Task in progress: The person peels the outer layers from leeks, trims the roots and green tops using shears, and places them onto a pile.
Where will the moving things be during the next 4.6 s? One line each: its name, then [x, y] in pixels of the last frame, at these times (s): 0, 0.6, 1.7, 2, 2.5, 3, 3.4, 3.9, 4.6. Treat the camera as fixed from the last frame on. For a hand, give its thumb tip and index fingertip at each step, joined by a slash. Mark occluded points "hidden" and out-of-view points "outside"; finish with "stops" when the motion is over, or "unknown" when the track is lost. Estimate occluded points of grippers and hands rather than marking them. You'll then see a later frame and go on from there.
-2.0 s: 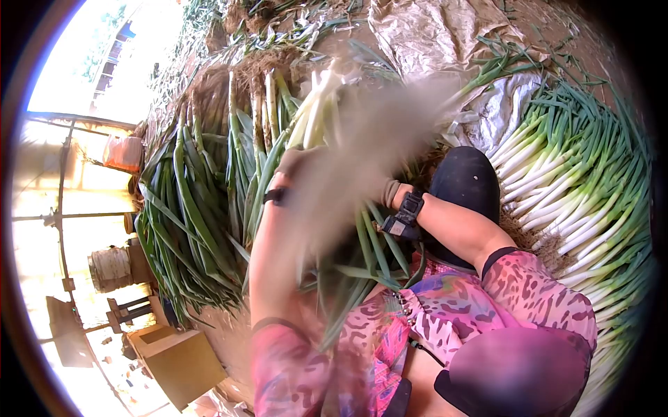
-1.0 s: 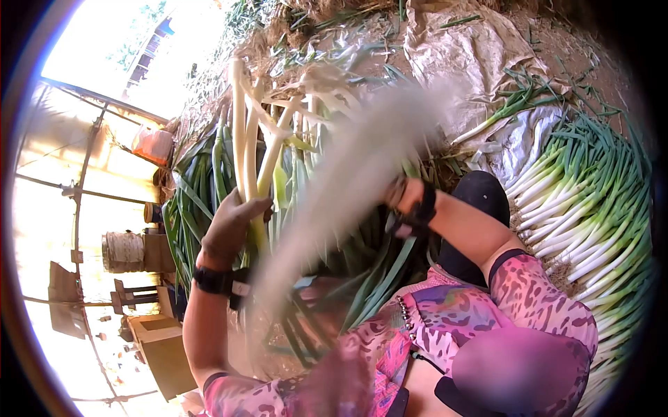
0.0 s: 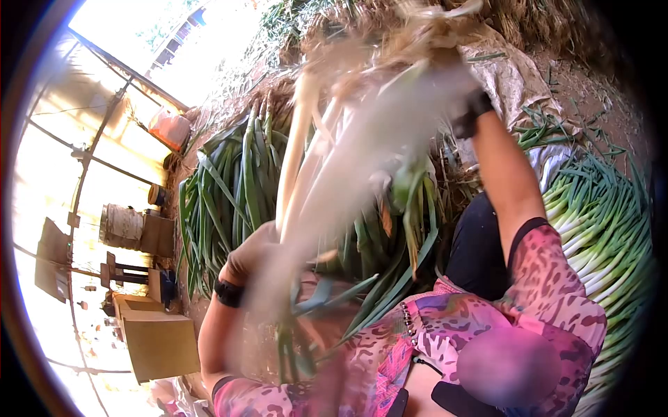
bunch of leeks: [292, 221] [314, 219] [113, 221] [316, 159] [535, 158] [612, 305] [608, 304] hidden hidden
peeled leek skins: [420, 68] [362, 134] [416, 68] hidden hidden hidden hidden hidden hidden
left hand: [304, 258]/[310, 246] [328, 237]/[326, 236] [85, 204]/[84, 208] [313, 179]/[304, 165] [540, 195]/[562, 182] [415, 191]/[417, 169] [399, 220]/[398, 207] [440, 232]/[431, 234] [435, 189]/[435, 190]
right hand: [407, 59]/[408, 54] [354, 131]/[333, 110] [437, 100]/[432, 76] [359, 191]/[332, 184] [544, 214]/[547, 206] [608, 300]/[603, 304] [600, 301]/[600, 311] [578, 209]/[584, 205] [420, 192]/[423, 196]

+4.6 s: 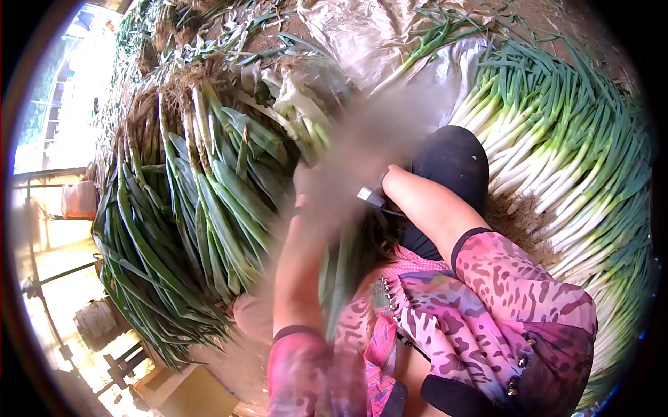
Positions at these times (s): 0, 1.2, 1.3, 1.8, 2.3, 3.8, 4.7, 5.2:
bunch of leeks: [318, 151] [303, 148] [300, 145] [291, 143] [254, 153] [192, 222] [211, 226] [247, 200]
left hand: [330, 156]/[332, 153] [313, 154]/[300, 154] [317, 150]/[301, 153] [306, 140]/[306, 143] [272, 140]/[271, 139] [210, 247]/[211, 225] [219, 222]/[228, 208] [197, 182]/[228, 194]
right hand: [320, 154]/[326, 154] [346, 143]/[354, 143] [346, 146]/[355, 147] [343, 132]/[350, 137] [306, 118]/[306, 113] [176, 200]/[168, 195] [418, 18]/outside [245, 193]/[235, 190]

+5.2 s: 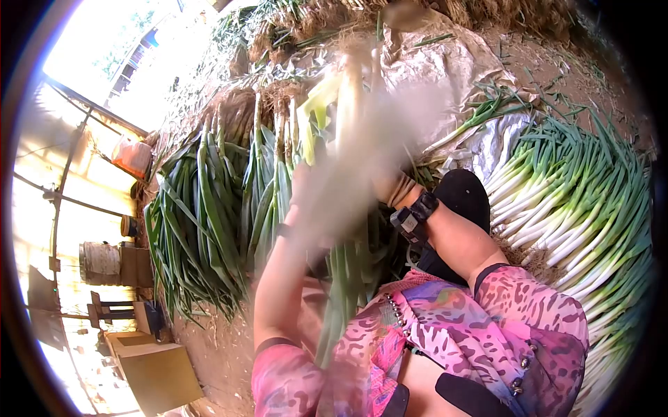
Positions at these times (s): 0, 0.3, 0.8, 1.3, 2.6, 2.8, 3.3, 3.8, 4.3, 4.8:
bunch of leeks: [339, 172] [348, 163] [353, 163] [350, 174] [342, 197] [333, 198] [329, 224] [353, 215] [309, 215] [296, 222]
peeled leek skins: hidden hidden hidden hidden hidden hidden [450, 52] [394, 97] [383, 82] [417, 64]
left hand: [313, 142]/[327, 164] [355, 145]/[353, 132] [314, 135]/[318, 135] [360, 164]/[366, 172] [352, 200]/[359, 191] [352, 200]/[359, 190] [339, 236]/[344, 230] [363, 229]/[372, 220] [323, 225]/[313, 210] [314, 231]/[301, 219]
right hand: [352, 155]/[341, 156] [353, 148]/[345, 148] [358, 159]/[351, 154] [354, 145]/[353, 138] [334, 83]/[365, 50] [339, 108]/[361, 67] [457, 19]/[450, 26] [361, 76]/[369, 80] [368, 105]/[370, 97] [404, 52]/[406, 62]

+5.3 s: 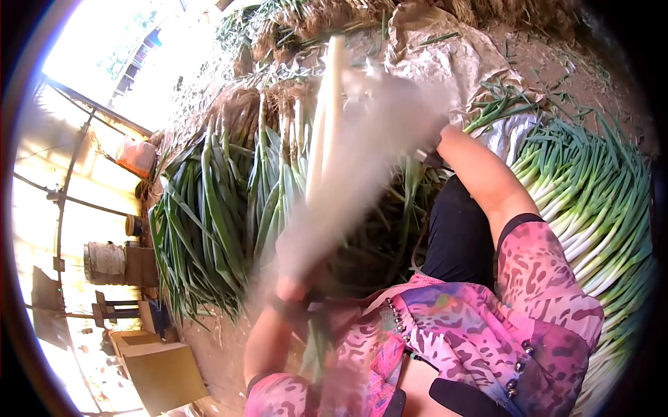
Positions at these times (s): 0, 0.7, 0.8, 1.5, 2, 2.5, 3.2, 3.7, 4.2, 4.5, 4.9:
bunch of leeks: [311, 219] [157, 214] [143, 204] [294, 161] [454, 195] [641, 222] [608, 261] hidden hidden hidden hidden
metal hand tool with hose: hidden hidden hidden hidden hidden hidden hidden hidden [419, 134] [343, 203] [276, 218]
left hand: [328, 229]/[310, 219] [156, 201]/[155, 191] [136, 193]/[136, 181] [332, 202]/[315, 176] [443, 250]/[451, 214] [253, 97]/[254, 79] [407, 243]/[404, 244] [408, 232]/[412, 232] [415, 255]/[415, 231] [405, 252]/[411, 246] [343, 250]/[343, 244]
right hand: [369, 88]/[377, 85] [535, 195]/[543, 194] [516, 160]/[515, 152] [306, 152]/[255, 162] [458, 200]/[444, 181] [631, 229]/[639, 230] [596, 258]/[596, 268] [558, 207]/[568, 197] [397, 162]/[397, 162] [364, 227]/[366, 227] [377, 141]/[394, 143]

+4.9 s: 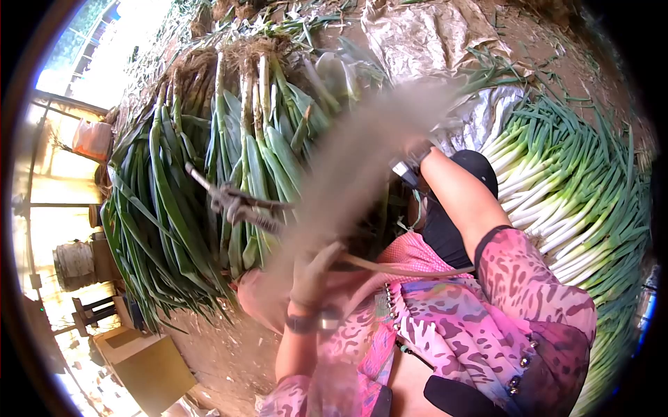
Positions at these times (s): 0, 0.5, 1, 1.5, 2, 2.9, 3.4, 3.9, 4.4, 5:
metal hand tool with hose: [248, 212] [245, 206] [248, 215] [262, 185] [345, 175] [412, 181] [387, 193] [398, 195] [414, 221] [393, 196]
handful of leek scraps: [339, 79] [330, 76] [313, 55] outside hidden hidden hidden hidden hidden hidden
single leek: hidden hidden hidden hidden hidden [161, 174] [59, 254] [346, 175] [358, 185] [355, 190]
left hand: [336, 246]/[334, 238] [319, 239]/[318, 231] [323, 241]/[322, 234] [340, 218]/[341, 216] [368, 222]/[364, 209] [178, 187]/[177, 177] [46, 257]/[47, 230] [368, 174]/[351, 175] [377, 197]/[368, 183] [366, 201]/[349, 190]
right hand: [366, 105]/[383, 107] [321, 118]/[336, 104] [323, 50]/[335, 35] [285, 179]/[268, 155] [340, 190]/[333, 168] [437, 229]/[415, 185] [381, 190]/[376, 185] [392, 201]/[390, 178] [424, 246]/[420, 209] [393, 204]/[394, 175]

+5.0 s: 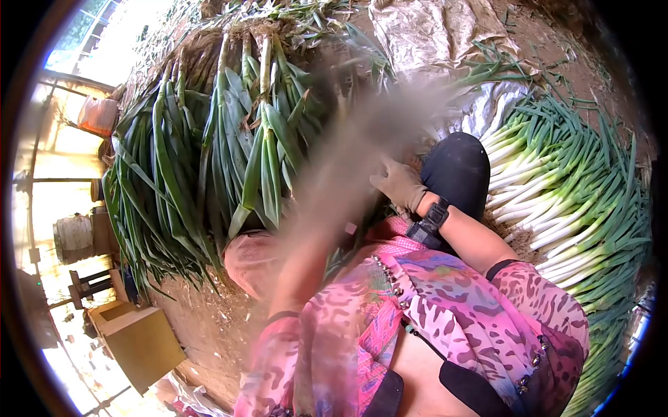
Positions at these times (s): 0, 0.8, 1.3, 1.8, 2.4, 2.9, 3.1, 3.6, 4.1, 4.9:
metal hand tool with hose: [376, 172] [385, 189] [369, 150] [363, 139] [345, 158] [358, 163] [368, 164] [365, 166] [364, 165] [384, 178]
single leek: [342, 167] [346, 149] [347, 145] [350, 145] [346, 145] [345, 144] [345, 139] [345, 139] hidden hidden
single leek: [265, 120] [265, 120] [265, 120] [265, 120] [265, 120] [265, 120] [265, 120] [279, 129] [309, 128] [353, 149]
left hand: [351, 177]/[335, 166] [350, 175]/[352, 172] [344, 170]/[353, 172] [346, 181]/[346, 171] [347, 150]/[351, 149] [342, 150]/[348, 148] [310, 125]/[298, 121] [292, 139]/[271, 138] [316, 137]/[301, 136] [365, 172]/[348, 144]
right hand: [375, 180]/[379, 153] [384, 203]/[388, 169] [350, 125]/[356, 113] [353, 138]/[357, 120] [362, 134]/[363, 131] [346, 172]/[344, 137] [357, 167]/[358, 151] [353, 166]/[358, 161] [355, 165]/[357, 163] [383, 192]/[383, 179]

